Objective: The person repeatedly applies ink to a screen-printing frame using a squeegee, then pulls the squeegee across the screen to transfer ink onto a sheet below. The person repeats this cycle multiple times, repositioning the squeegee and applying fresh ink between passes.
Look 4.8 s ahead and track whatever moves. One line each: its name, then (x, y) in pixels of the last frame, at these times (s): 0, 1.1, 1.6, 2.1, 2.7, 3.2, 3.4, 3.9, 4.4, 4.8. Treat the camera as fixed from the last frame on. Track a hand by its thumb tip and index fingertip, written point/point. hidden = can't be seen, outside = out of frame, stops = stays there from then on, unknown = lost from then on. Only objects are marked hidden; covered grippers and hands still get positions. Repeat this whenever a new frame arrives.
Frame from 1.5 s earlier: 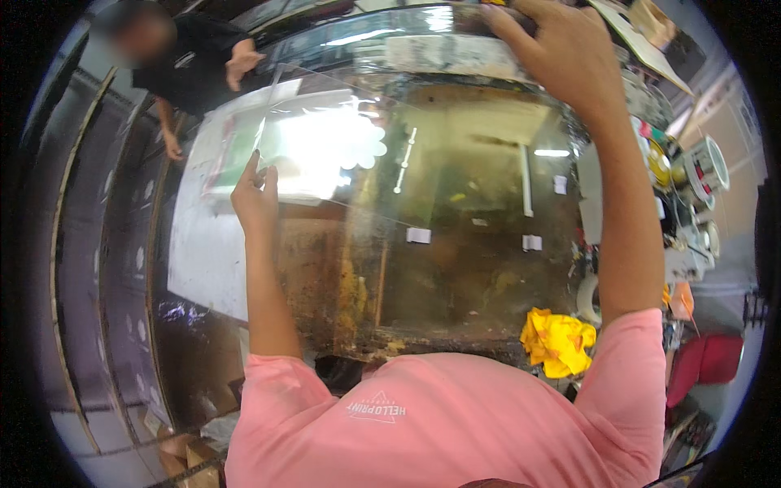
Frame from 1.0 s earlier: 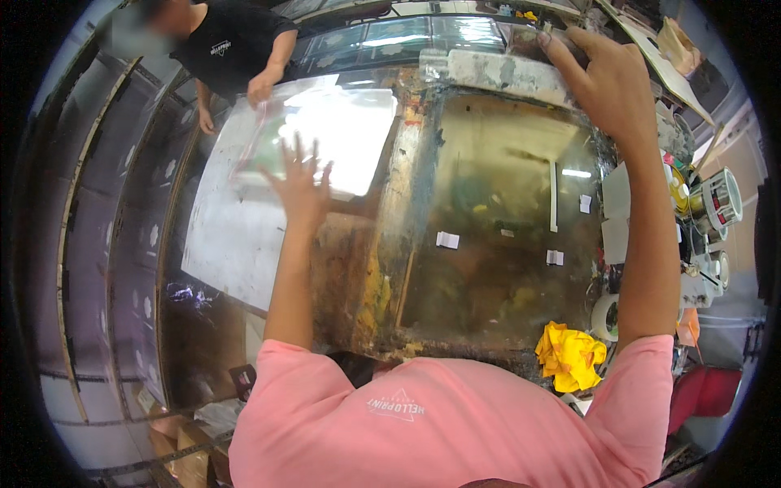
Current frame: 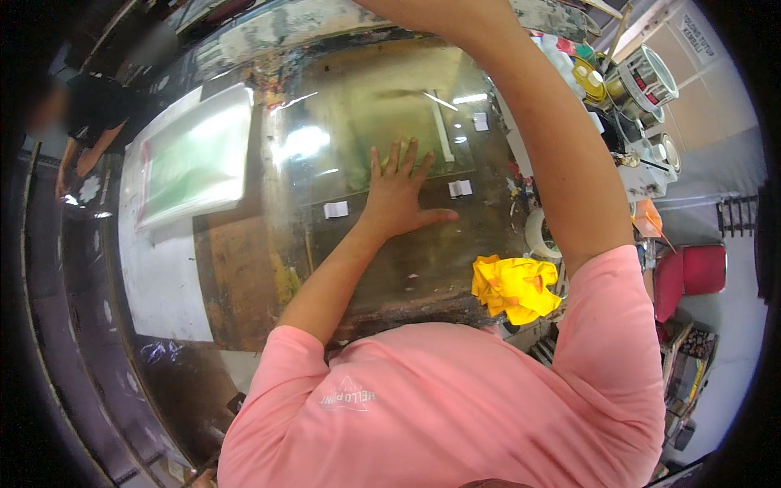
screen-printing frame: (366, 17) (362, 19) (363, 18) (370, 22) (391, 106) (388, 119) (388, 119) (388, 119) (390, 104) (364, 16)
wooden squeegee: hidden hidden hidden hidden (397, 127) (402, 147) (380, 79) (387, 90) (387, 129) outside
clear plastic sheet: (372, 132) (372, 138) (375, 135) (368, 141) hidden hidden hidden hidden hidden (394, 117)
left hand: (453, 219)/(427, 152) (472, 223)/(445, 154) (468, 224)/(435, 157) (468, 220)/(436, 159) (343, 183)/(305, 152) (364, 235)/(315, 189) (364, 234)/(315, 194) (364, 230)/(307, 187) (327, 176)/(276, 148) (347, 208)/(292, 181)
right hand: outside outside outside outside (377, 140)/(396, 118) (384, 168)/(389, 144) (358, 90)/(373, 76) (367, 102)/(380, 89) (377, 139)/(400, 116) outside

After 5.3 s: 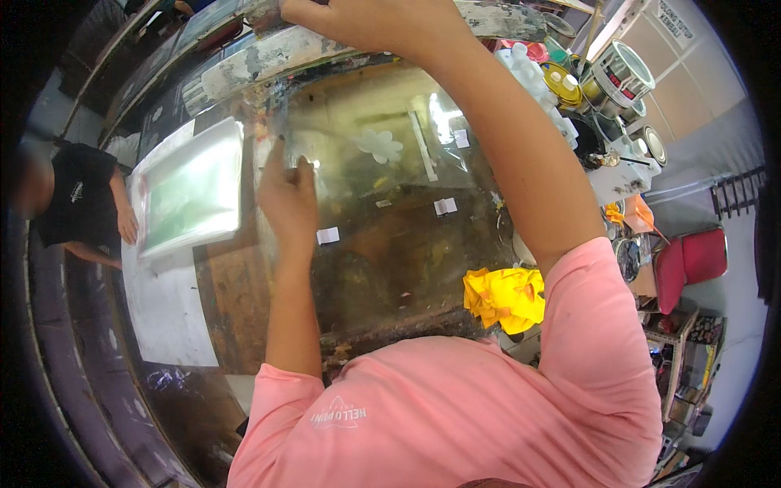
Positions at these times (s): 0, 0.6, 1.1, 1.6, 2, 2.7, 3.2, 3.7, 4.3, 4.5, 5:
screen-printing frame: (342, 46) (321, 53) (312, 53) (323, 49) (345, 49) (345, 48) (336, 51) (337, 53) (339, 65) (338, 66) (340, 59)
wooden squeegee: (293, 12) (320, 8) (311, 12) (319, 8) hidden hidden hidden hidden hidden hidden hidden
clear plastic sheet: (376, 146) (192, 210) (101, 291) (101, 291) (101, 291) hidden hidden hidden hidden hidden hidden
clear plastic sheet: hidden hidden hidden (193, 191) (363, 159) stops
left hand: (304, 162)/(274, 142) (154, 262)/(138, 254) (216, 209)/(202, 187) (199, 194)/(205, 190) (422, 227)/(389, 174) (459, 241)/(427, 178) (455, 237)/(416, 176) (457, 236)/(420, 178) unknown
right hand: (290, 1)/outside (301, 9)/outside (307, 8)/(359, 5) (302, 10)/(351, 3) (295, 8)/(345, 1) outside outside (298, 1)/outside (304, 2)/outside (299, 4)/(352, 3) (298, 8)/(348, 5)

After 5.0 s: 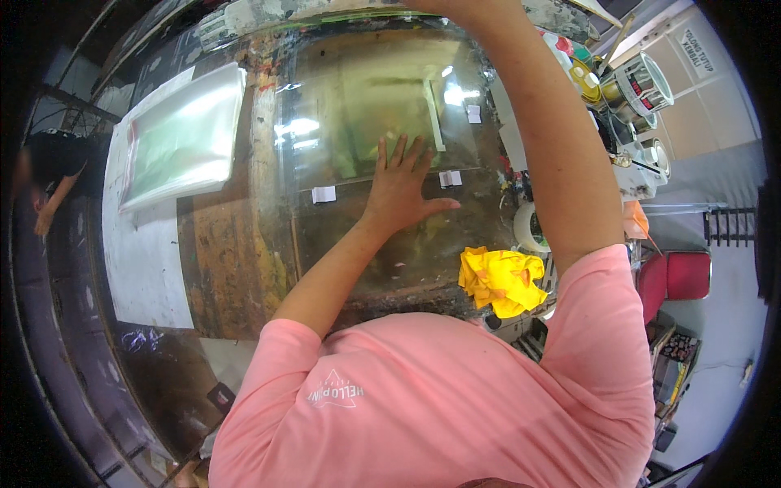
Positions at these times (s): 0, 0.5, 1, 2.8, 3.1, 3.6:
screen-printing frame: (372, 9) (374, 3) (373, 10) (387, 108) (395, 92) (372, 6)
wooden squeegee: hidden hidden outside (402, 162) (390, 116) outside
left hand: (455, 208)/(427, 147) (454, 207)/(427, 151) (404, 138)/(358, 112) (348, 215)/(293, 173) (318, 163)/(272, 134) (347, 203)/(295, 171)
right hand: outside outside outside (382, 169)/(396, 148) (383, 125)/(406, 103) outside

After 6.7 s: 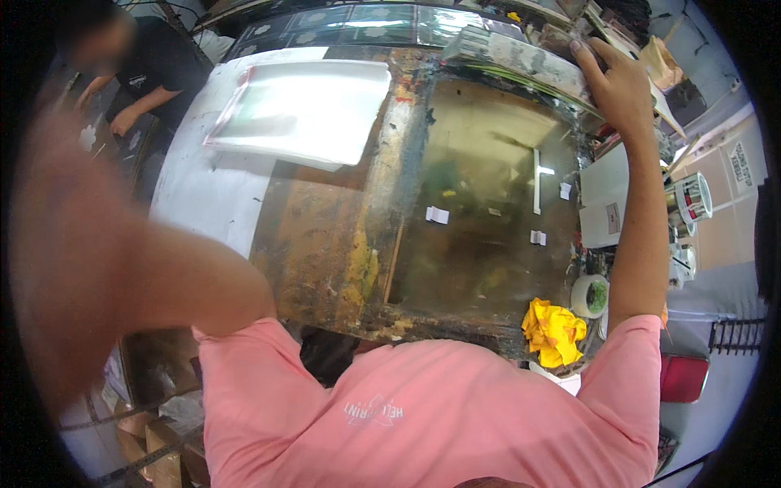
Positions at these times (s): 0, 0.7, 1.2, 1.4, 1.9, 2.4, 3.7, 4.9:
screen-printing frame: (525, 63) (531, 61) (555, 85) (552, 81) (549, 76) (549, 77) (500, 162) (547, 110)
wooden squeegee: (588, 51) (567, 42) (562, 53) (553, 49) (564, 50) (574, 52) (502, 106) (536, 80)
clear plastic sheet: (305, 112) (310, 107) (465, 161) (484, 167) (487, 169) (495, 168) hidden (483, 168)
left hand: (102, 101)/(84, 107) (317, 117)/(315, 112) (502, 223)/(486, 184) (525, 251)/(516, 193) (531, 262)/(523, 201) (529, 222)/(512, 168) (448, 246)/(415, 185) (431, 193)/(412, 148)
right hand: (575, 47)/(585, 46) (574, 38)/(585, 44) (566, 46)/(578, 60) (567, 45)/(577, 61) (570, 37)/(586, 60) (564, 47)/(581, 48) (493, 105)/(500, 106) (523, 82)/(543, 92)

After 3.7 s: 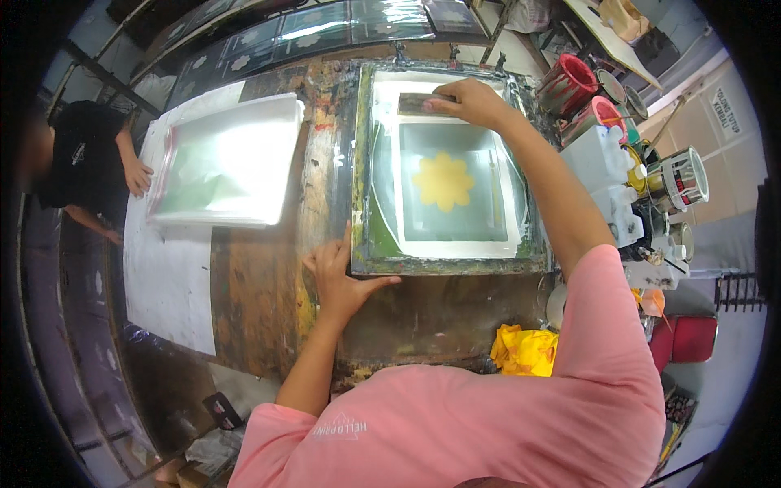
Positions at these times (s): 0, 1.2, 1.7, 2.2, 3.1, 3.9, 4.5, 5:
screen-printing frame: (447, 171) (477, 117) (481, 68) (476, 63) (463, 78) (472, 84) (463, 74) (471, 59)
wooden squeegee: (439, 105) (445, 88) hidden hidden (503, 46) (485, 47) (489, 36) (483, 98)
clear plastic sheet: hidden (425, 187) (420, 178) (320, 159) (131, 230) (131, 230) hidden hidden
clear plastic sheet: hidden hidden hidden hidden (222, 167) (220, 169) (408, 177) (433, 187)
left hand: (398, 282)/(350, 223) (367, 230)/(335, 187) (365, 215)/(335, 191) (217, 193)/(202, 167) (254, 203)/(237, 178) (238, 163)/(238, 163) (453, 233)/(436, 189) (484, 280)/(468, 212)
right hand: (426, 108)/(438, 104) (420, 102)/(464, 97) (383, 20)/(419, 20) (404, 22)/(442, 32) (471, 43)/(514, 55) (458, 38)/(498, 47) (457, 32)/(504, 39) outside/(508, 24)

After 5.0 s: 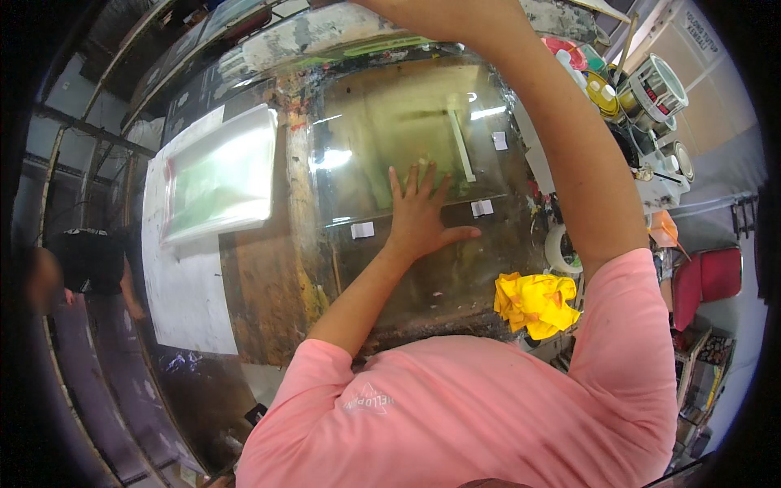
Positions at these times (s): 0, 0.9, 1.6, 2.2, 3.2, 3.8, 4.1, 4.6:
screen-printing frame: (390, 29) (410, 126) (418, 138) (418, 138) (386, 38) (374, 34) (370, 42) (372, 48)
wooden squeegee: (398, 56) (419, 139) (419, 135) (421, 136) (384, 0) outside outside (391, 4)
clear plastic sheet: (405, 156) hidden hidden hidden (409, 153) (236, 196) (206, 222) (146, 297)
left hand: (475, 235)/(446, 173) (357, 199)/(325, 165) (386, 253)/(342, 211) (382, 245)/(330, 208) (385, 192)/(349, 169) (196, 235)/(179, 222) (167, 255)/(149, 254) (261, 202)/(248, 189)
right hand: outside (403, 152)/(419, 123) (405, 153)/(406, 133) (402, 152)/(405, 137) (361, 3)/outside outside (372, 3)/(414, 0) (372, 8)/(410, 1)

